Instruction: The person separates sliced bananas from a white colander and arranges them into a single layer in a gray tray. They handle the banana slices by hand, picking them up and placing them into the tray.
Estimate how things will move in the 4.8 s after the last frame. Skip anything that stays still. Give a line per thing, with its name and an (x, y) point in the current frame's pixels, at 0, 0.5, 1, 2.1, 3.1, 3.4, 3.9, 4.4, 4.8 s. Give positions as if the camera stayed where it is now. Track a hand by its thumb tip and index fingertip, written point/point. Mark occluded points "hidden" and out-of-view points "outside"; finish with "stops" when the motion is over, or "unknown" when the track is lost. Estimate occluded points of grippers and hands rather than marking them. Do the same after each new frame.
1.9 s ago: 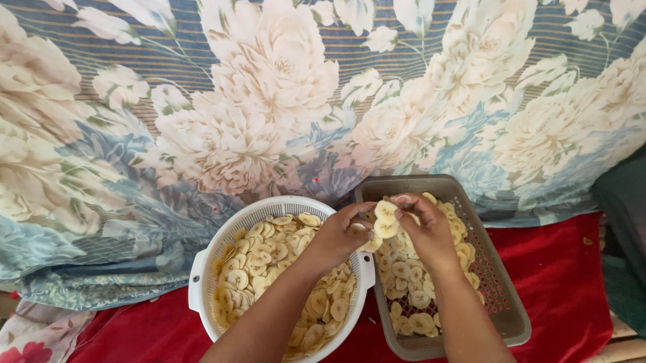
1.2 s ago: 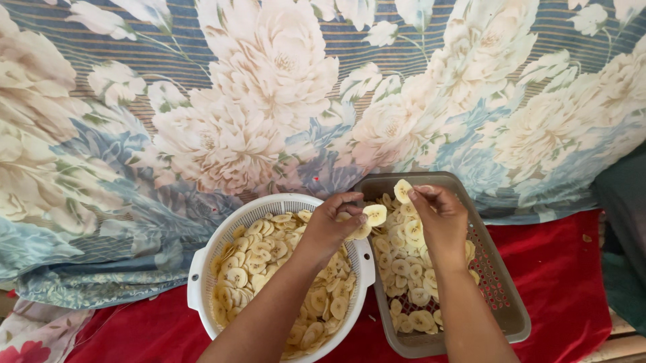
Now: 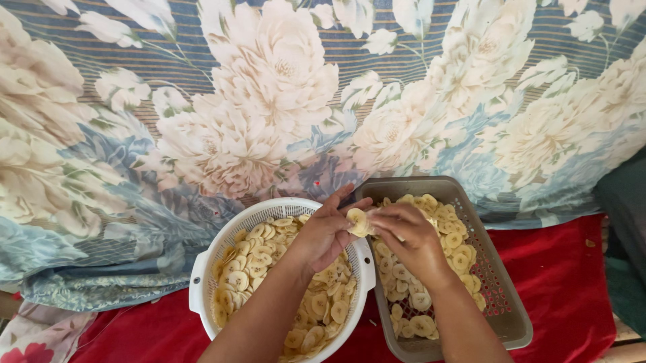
bunch of banana slices: (358, 223) (353, 221) (362, 223) (363, 209) (360, 210) (362, 214) (359, 206) (352, 197) (365, 206)
left hand: (350, 221)/(350, 188) (345, 216)/(343, 193) (349, 232)/(344, 184) (357, 217)/(344, 185) (353, 214)/(341, 186) (352, 215)/(341, 184) (345, 205)/(337, 182) (341, 205)/(332, 180) (355, 209)/(348, 188)
right hand: (375, 231)/(370, 217) (369, 241)/(357, 226) (403, 203)/(403, 192) (370, 223)/(369, 209) (365, 224)/(365, 208) (373, 218)/(372, 203) (384, 204)/(384, 193) (390, 209)/(390, 196) (388, 206)/(386, 190)

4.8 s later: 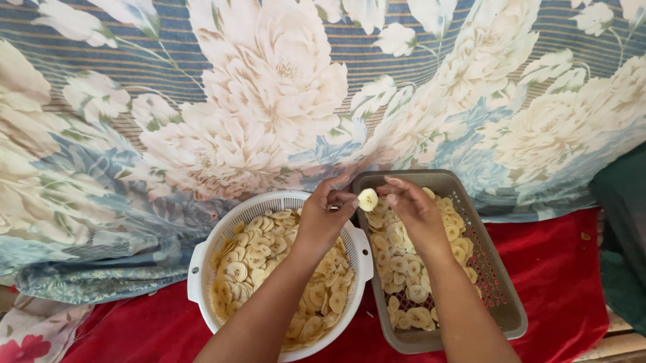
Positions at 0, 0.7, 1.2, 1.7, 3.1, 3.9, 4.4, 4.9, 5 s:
bunch of banana slices: hidden hidden (318, 227) (348, 214) (354, 202) (356, 208) (348, 201) (351, 216) (351, 215)
left hand: (357, 202)/(349, 180) (311, 234)/(306, 217) (321, 228)/(323, 217) (346, 197)/(351, 197) (352, 217)/(353, 183) (358, 226)/(365, 193) (348, 211)/(349, 180) (345, 200)/(355, 198) (343, 199)/(354, 198)
right hand: (390, 199)/(388, 183) (417, 187)/(431, 167) (414, 189)/(422, 172) (359, 225)/(357, 205) (374, 213)/(374, 201) (363, 218)/(371, 214) (395, 203)/(402, 198) (361, 219)/(366, 210) (363, 220)/(368, 212)

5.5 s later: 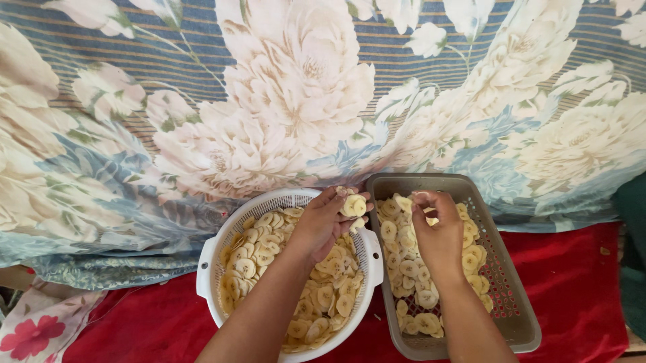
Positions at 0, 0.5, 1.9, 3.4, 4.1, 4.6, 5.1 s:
bunch of banana slices: (353, 208) (364, 212) (368, 209) (372, 209) (371, 209) (373, 213) (376, 224)
left hand: (342, 193)/(356, 189) (359, 206)/(368, 194) (360, 201)/(367, 199) (381, 226)/(372, 197) (370, 212)/(370, 196) (369, 224)/(375, 196) (377, 238)/(385, 201)
right hand: (411, 207)/(416, 196) (381, 218)/(376, 208) (397, 206)/(396, 199) (445, 193)/(454, 185) (428, 199)/(429, 197) (434, 198)/(439, 198) (394, 218)/(392, 206)

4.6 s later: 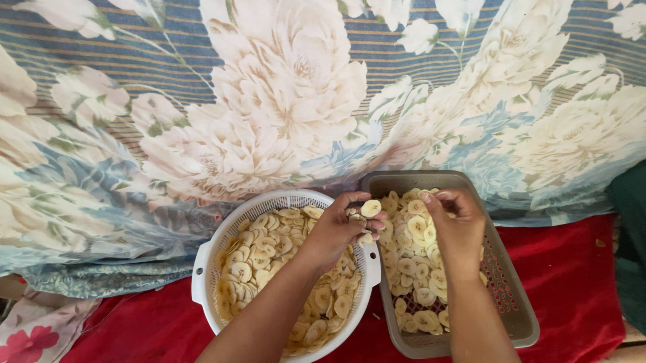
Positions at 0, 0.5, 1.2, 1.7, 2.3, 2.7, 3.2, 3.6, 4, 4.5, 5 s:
bunch of banana slices: (367, 214) (371, 224) (369, 235) (371, 237) hidden hidden hidden hidden hidden hidden hidden
bunch of banana slices: hidden hidden hidden hidden hidden hidden (297, 268) (313, 223) (362, 225) (359, 206) (359, 204)
left hand: (364, 224)/(369, 196) (372, 238)/(379, 201) (369, 244)/(366, 190) (371, 242)/(367, 189) (321, 215)/(339, 188) (291, 295)/(306, 262) (280, 282)/(301, 266) (308, 227)/(315, 214) (357, 218)/(361, 214) (348, 198)/(359, 195) (349, 197)/(359, 195)
right hand: (427, 197)/(433, 197) (389, 218)/(386, 206) (376, 233)/(375, 221) (376, 236)/(376, 226) (421, 200)/(423, 196) (420, 202)/(419, 194) (420, 202)/(420, 195) (391, 216)/(389, 198) (371, 225)/(368, 207) (405, 210)/(410, 200) (382, 225)/(377, 217)

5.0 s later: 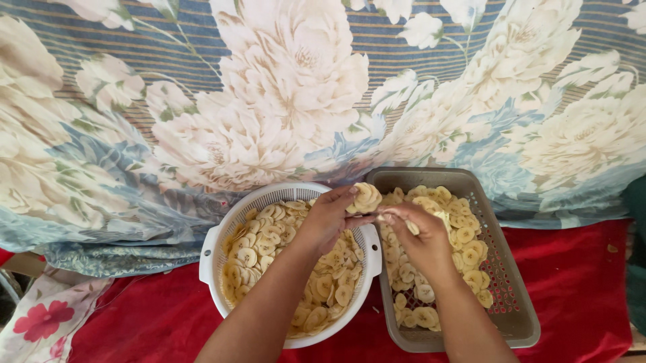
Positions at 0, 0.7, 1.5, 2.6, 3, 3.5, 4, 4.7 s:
bunch of banana slices: (364, 199) (371, 202) (375, 213) (376, 215) (379, 215) (379, 219) (377, 215) (378, 214)
left hand: (354, 191)/(365, 190) (363, 200)/(375, 195) (376, 211)/(383, 203) (375, 212)/(382, 204) (378, 210)/(385, 210) (379, 211)/(384, 214) (370, 200)/(379, 209) (383, 222)/(385, 209)
right hand: (385, 221)/(381, 212) (380, 221)/(377, 206) (392, 211)/(390, 197) (423, 198)/(423, 187) (450, 188)/(451, 176) (439, 190)/(434, 186) (393, 213)/(391, 200) (462, 186)/(465, 183)

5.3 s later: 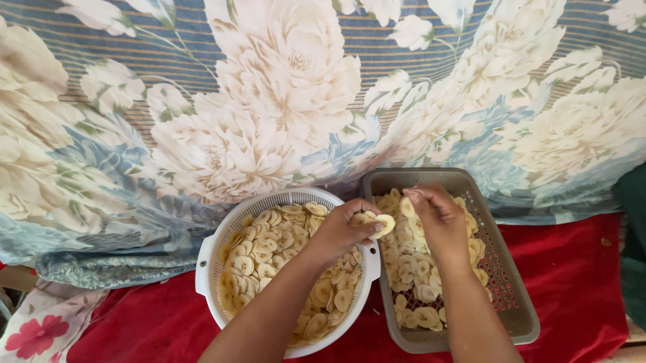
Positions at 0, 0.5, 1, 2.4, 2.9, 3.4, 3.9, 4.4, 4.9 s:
bunch of banana slices: (374, 223) (365, 219) (371, 216) (377, 218) (374, 216) (382, 227) (382, 223) (385, 221) (384, 213)
left hand: (379, 228)/(379, 218) (377, 220)/(371, 220) (378, 217)/(373, 220) (370, 216)/(380, 203) (365, 210)/(373, 201) (376, 232)/(380, 200) (373, 220)/(372, 197) (377, 228)/(374, 193) (372, 219)/(363, 186)
right hand: (412, 198)/(408, 194) (409, 203)/(404, 198) (386, 222)/(384, 209) (398, 210)/(399, 197) (395, 217)/(397, 209) (383, 218)/(385, 210) (424, 196)/(428, 191) (397, 214)/(398, 214) (408, 209)/(411, 197)

